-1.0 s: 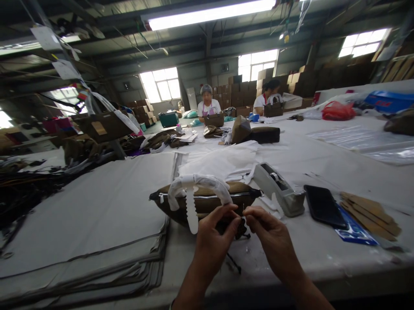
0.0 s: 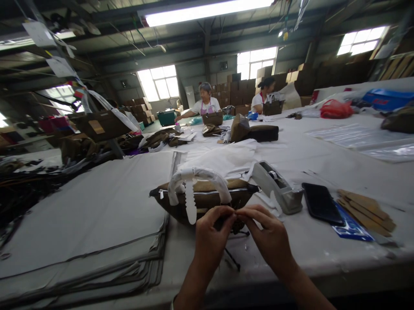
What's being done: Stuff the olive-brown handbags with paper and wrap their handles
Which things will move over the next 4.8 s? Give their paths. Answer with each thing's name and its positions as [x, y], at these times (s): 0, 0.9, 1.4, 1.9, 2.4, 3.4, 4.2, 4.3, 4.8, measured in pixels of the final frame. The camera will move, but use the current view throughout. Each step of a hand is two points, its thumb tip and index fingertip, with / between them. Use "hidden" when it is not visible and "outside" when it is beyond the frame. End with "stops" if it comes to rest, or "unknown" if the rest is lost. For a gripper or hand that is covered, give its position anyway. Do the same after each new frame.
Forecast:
white wrapping paper sheet: hidden hidden [223, 158] [312, 249] [244, 248] [234, 252] [227, 238] [224, 236] [220, 226]
left hand: [231, 215]/[232, 212] [219, 216]/[215, 211] unknown
right hand: [244, 216]/[239, 212] [260, 160]/[252, 166] [228, 150]/[229, 152] [308, 220]/[305, 222] [241, 211]/[236, 217] [226, 209]/[221, 202] [230, 220]/[225, 213] [227, 218]/[225, 213] [218, 214]/[230, 229]

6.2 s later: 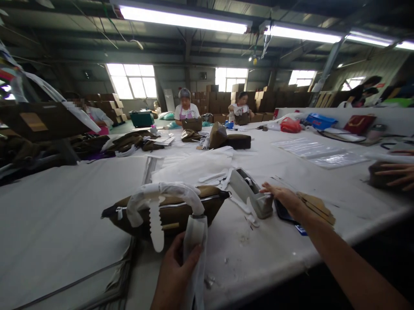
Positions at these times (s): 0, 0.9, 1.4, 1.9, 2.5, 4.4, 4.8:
white wrapping paper sheet: [195, 257] [194, 260] [192, 272] [195, 276] [199, 282] [199, 264] [198, 263]
left hand: [202, 243]/[195, 236] [201, 242]/[193, 233] [202, 243]/[197, 232] [201, 250]/[203, 239] [203, 251]/[206, 244] [203, 277]/[196, 261] [202, 273]/[195, 260]
right hand: [264, 183]/[264, 189] [271, 208]/[271, 210] [202, 236]/[204, 244] [202, 226]/[208, 243] [209, 224]/[209, 243] [266, 183]/[263, 190] [280, 200]/[276, 203]

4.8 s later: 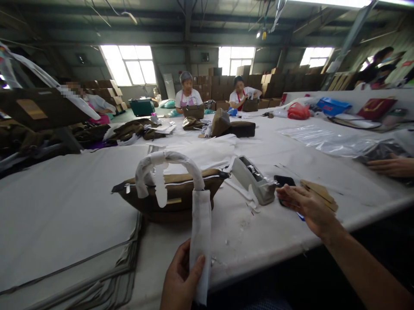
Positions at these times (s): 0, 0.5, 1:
right hand: [284, 186]/[280, 190] [274, 210]/[273, 205] [203, 252]/[208, 263]

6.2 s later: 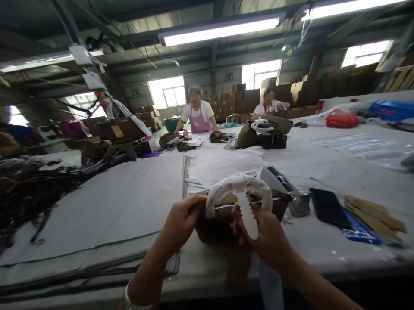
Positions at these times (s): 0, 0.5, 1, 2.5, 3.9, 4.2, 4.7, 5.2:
olive-brown handbag: [236, 217] [234, 215] [227, 213] [228, 210] [229, 212] [229, 210] [231, 209] [230, 203]
white wrapping paper sheet: [272, 280] [273, 266] [274, 220] [280, 237] [277, 231] [277, 230] [276, 233] [271, 227]
brown paper hang tag: [237, 270] [248, 252] [246, 246] [243, 242] [230, 235] [226, 235] [221, 237] [221, 233]
left hand: [204, 206]/[212, 205] [210, 206]/[219, 207] [177, 205]/[179, 206] [221, 221]/[222, 224] [222, 225]/[227, 219] [217, 224]/[222, 220] [214, 222]/[217, 220] [213, 220]/[218, 219]
right hand: [236, 217]/[232, 219] [217, 213]/[218, 223] [233, 225]/[229, 220] [234, 217]/[230, 217] [231, 220]/[230, 220] [232, 218]/[231, 216] [229, 222]/[221, 216] [226, 217]/[217, 213]

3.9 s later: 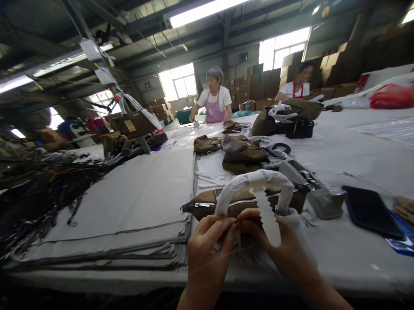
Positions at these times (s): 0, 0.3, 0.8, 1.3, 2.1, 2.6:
olive-brown handbag: [241, 211] [240, 209] [241, 207] [240, 201] [239, 207] [241, 206]
white wrapping paper sheet: [301, 241] [300, 240] [298, 242] [292, 235] [291, 235] [292, 228]
brown paper hang tag: [241, 240] [236, 239] [231, 239] [230, 235] [229, 231] [235, 233]
left hand: [232, 227]/[237, 222] [226, 225]/[232, 221] [222, 223]/[227, 221] [222, 221]/[227, 220] [222, 221]/[228, 218] [227, 225]/[233, 222]
right hand: [243, 223]/[241, 222] [244, 220]/[242, 217] [240, 223]/[231, 215] [237, 218]/[227, 212] [238, 212]/[235, 212] [237, 220]/[237, 218]

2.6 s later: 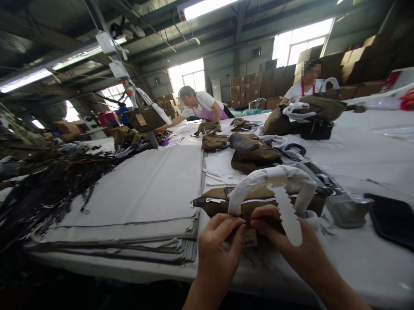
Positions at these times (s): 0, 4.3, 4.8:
olive-brown handbag: [257, 208] hidden outside
left hand: [241, 227]/[248, 223] [372, 123]/[369, 105] [249, 145]/[243, 141]

